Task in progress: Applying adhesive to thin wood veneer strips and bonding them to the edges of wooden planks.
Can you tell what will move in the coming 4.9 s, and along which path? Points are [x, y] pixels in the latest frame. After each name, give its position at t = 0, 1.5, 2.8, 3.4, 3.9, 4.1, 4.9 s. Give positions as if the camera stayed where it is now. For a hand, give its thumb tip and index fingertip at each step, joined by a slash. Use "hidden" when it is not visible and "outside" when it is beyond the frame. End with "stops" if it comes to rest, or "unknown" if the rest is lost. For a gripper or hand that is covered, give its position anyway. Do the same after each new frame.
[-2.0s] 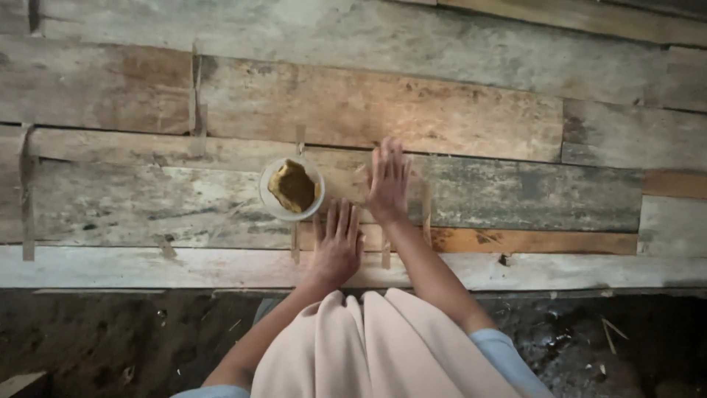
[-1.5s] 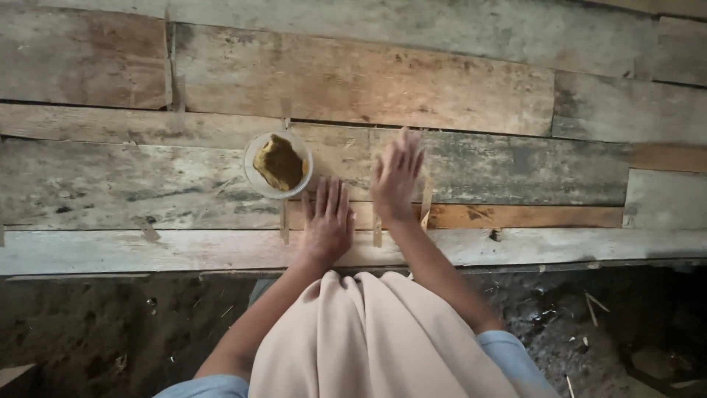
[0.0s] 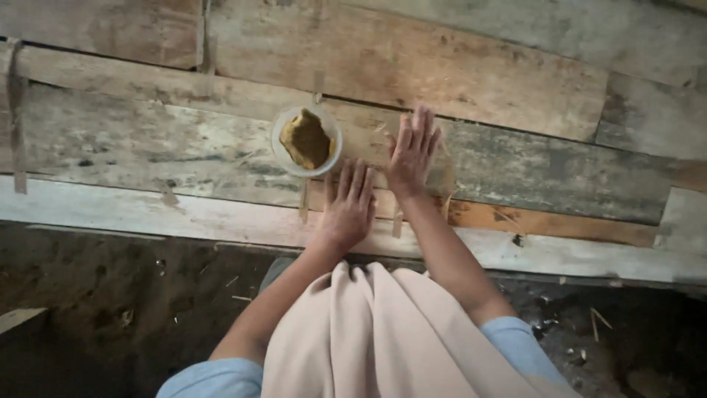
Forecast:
long tan strip of gummed veneer tape: [450, 188] [450, 221] [442, 193] [447, 182] [454, 170] [450, 175] [455, 206]
right hand: [385, 135]/[404, 114] [379, 190]/[390, 176] [382, 152]/[393, 137] [388, 136]/[400, 120] [403, 113]/[417, 100] [392, 121]/[405, 105] [385, 169]/[395, 155]

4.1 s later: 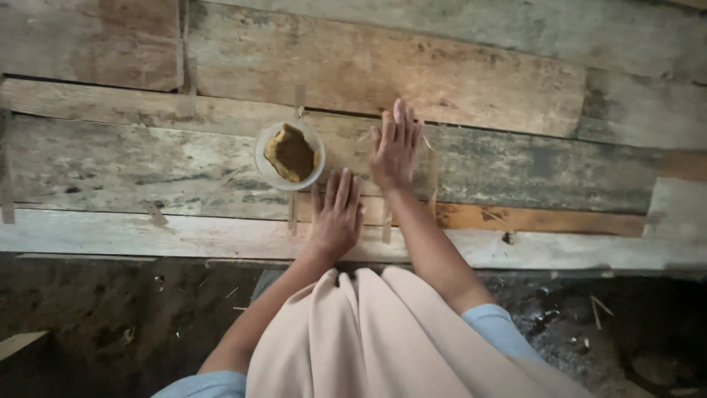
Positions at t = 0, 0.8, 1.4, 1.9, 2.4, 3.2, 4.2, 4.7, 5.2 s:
long tan strip of gummed veneer tape: [433, 177] [439, 207] [438, 220] [439, 217] [439, 214] [442, 209] [431, 194] [430, 176] [423, 254]
right hand: [372, 128]/[384, 111] [368, 175]/[378, 161] [365, 194]/[376, 180] [369, 189]/[379, 176] [364, 192]/[375, 177] [382, 165]/[393, 151] [379, 151]/[383, 137] [370, 135]/[382, 118] [402, 148]/[401, 135]

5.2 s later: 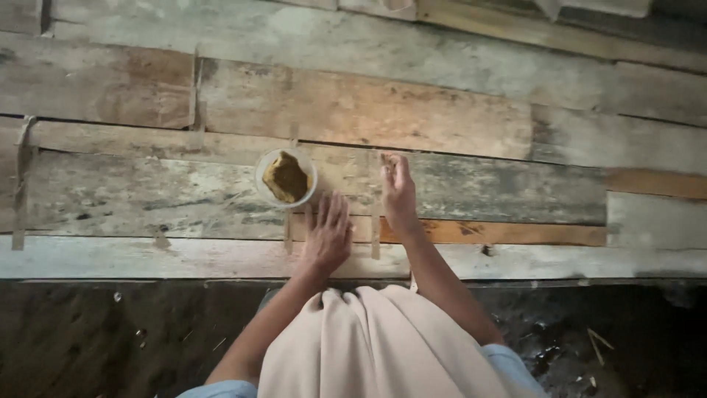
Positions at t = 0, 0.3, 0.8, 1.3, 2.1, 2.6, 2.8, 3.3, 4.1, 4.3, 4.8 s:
long tan strip of gummed veneer tape: [411, 260] [401, 256] [356, 231] [294, 199] [298, 168] [276, 169] [264, 173] [266, 179] [247, 189] [285, 181] [297, 178]
left hand: [353, 228]/[346, 201] [385, 240]/[366, 192] [343, 243]/[349, 246] [265, 218]/[275, 229] [250, 192]/[255, 206] [255, 187]/[259, 201] [257, 187]/[260, 201] [258, 185]/[263, 203] [258, 210]/[264, 206] [310, 229]/[319, 225] [336, 222]/[335, 207]
right hand: [386, 167]/[385, 158] [412, 185]/[411, 177] [410, 183]/[413, 186] [357, 144]/[354, 142] [378, 121]/[391, 123] [275, 182]/[284, 155] [254, 206]/[261, 176] [271, 204]/[271, 180] [346, 195]/[351, 177] [389, 208]/[408, 183] [372, 217]/[398, 178]

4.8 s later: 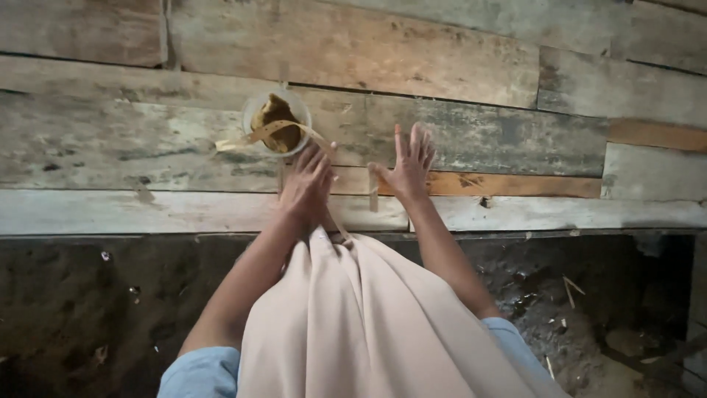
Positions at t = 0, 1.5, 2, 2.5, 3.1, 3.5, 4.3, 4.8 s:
left hand: [333, 173]/[332, 156] [339, 176]/[333, 161] [340, 177]/[334, 163] [344, 188]/[335, 160] stops
right hand: [370, 168]/[398, 125] [371, 158]/[395, 118] [368, 179]/[391, 136] [368, 190]/[387, 146] [370, 210]/[385, 161] [367, 190]/[388, 145] [368, 179]/[394, 146] [369, 172]/[394, 138]

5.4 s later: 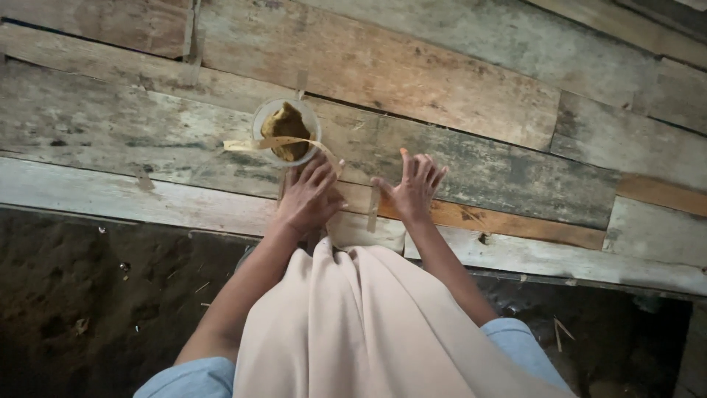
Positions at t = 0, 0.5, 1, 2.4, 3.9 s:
long tan strip of gummed veneer tape: [295, 139] [295, 140] [295, 140] [401, 189] [404, 247]
left hand: [344, 206]/[335, 176] [343, 205]/[338, 174] [343, 206]/[338, 176] [384, 256]/[392, 252] [363, 241]/[363, 241]
right hand: [372, 182]/[403, 151] [374, 185]/[399, 153] [364, 212]/[387, 172] [419, 116]/[398, 113] [400, 207]/[395, 170]

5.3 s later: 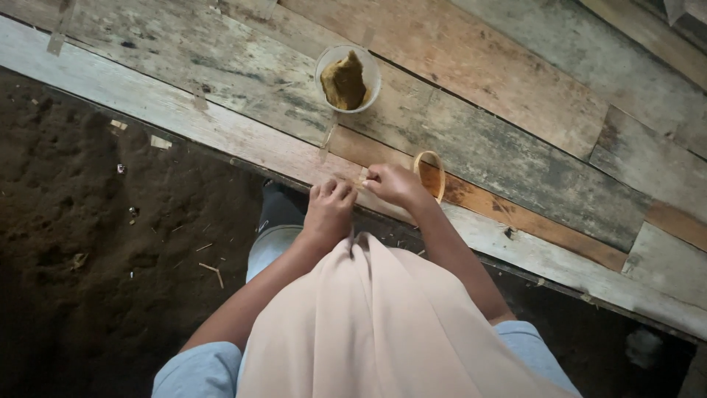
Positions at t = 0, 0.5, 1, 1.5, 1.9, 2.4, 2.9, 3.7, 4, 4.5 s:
left hand: [350, 207]/[356, 195] [351, 210]/[359, 183] [354, 213]/[365, 182] [353, 211]/[361, 181] [363, 213]/[365, 184] [350, 186]/[337, 162] [348, 182]/[331, 161] [343, 186]/[335, 159] [384, 180]/[368, 145] [384, 175]/[367, 147]
right hand: [363, 185]/[369, 184] [364, 181]/[374, 184] [371, 183]/[373, 182] [368, 186]/[371, 188] [372, 176]/[376, 175] [367, 184]/[384, 169] [373, 184]/[385, 171] [374, 178]/[382, 169] [380, 154]/[373, 155] [386, 153]/[383, 147]

